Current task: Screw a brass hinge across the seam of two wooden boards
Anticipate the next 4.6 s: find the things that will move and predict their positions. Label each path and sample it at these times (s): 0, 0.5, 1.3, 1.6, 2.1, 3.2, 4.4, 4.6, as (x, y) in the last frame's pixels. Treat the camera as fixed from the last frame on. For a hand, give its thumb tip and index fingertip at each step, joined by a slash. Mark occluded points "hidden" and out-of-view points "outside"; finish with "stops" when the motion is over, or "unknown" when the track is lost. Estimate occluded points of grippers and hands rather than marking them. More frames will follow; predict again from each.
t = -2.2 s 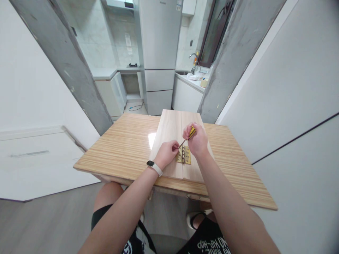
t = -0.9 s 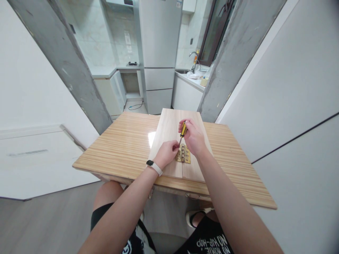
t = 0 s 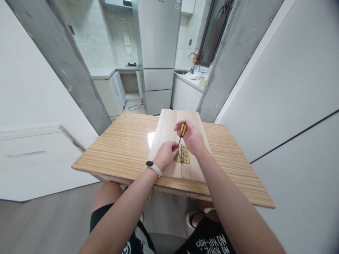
right hand: (186, 121)/(179, 126) (180, 123)/(181, 126) (180, 124)/(183, 126) (185, 122)/(181, 124) (182, 124)/(184, 126) (184, 121)/(183, 126) stops

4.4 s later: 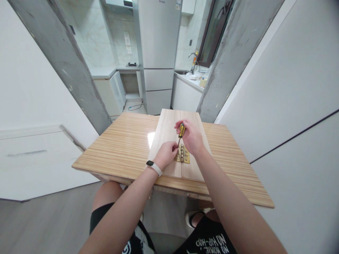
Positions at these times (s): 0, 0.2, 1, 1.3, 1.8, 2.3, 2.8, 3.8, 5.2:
right hand: (184, 120)/(179, 126) (183, 120)/(180, 126) (183, 121)/(179, 125) (180, 122)/(177, 125) (178, 122)/(182, 126) (179, 122)/(176, 125) (176, 123)/(183, 125) (177, 123)/(181, 126) (183, 124)/(180, 125)

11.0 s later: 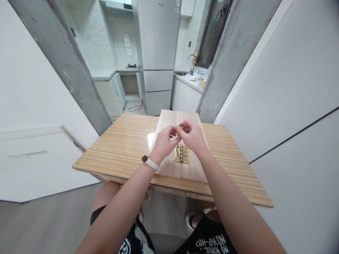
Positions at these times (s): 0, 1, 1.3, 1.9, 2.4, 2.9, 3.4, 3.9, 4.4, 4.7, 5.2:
left hand: (181, 137)/(180, 133) (183, 136)/(185, 134) (182, 136)/(185, 134) (184, 135)/(183, 134) (185, 136)/(186, 134) (184, 137)/(187, 134) (187, 138)/(186, 134) (187, 136)/(184, 133) (184, 136)/(183, 135) (184, 136)/(185, 133) (187, 139)/(187, 134)
right hand: (176, 127)/(180, 130) (183, 129)/(177, 129) (183, 128)/(178, 130) (180, 127)/(183, 131) (180, 128)/(184, 130) (185, 130)/(181, 132) (182, 128)/(184, 130) (180, 125)/(187, 129) (179, 128)/(183, 127) (184, 130)/(179, 132) (187, 130)/(186, 132)

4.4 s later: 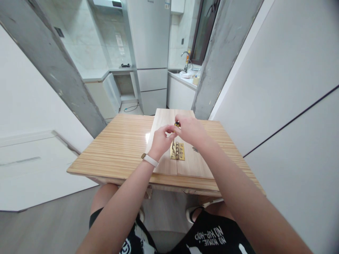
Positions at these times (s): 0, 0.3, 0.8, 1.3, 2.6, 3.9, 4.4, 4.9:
right hand: (171, 125)/(175, 124) (177, 128)/(172, 129) (179, 127)/(179, 129) (174, 126)/(178, 129) (175, 126)/(170, 128) (175, 125)/(175, 126) (172, 127)/(172, 124) (176, 126)/(173, 127)

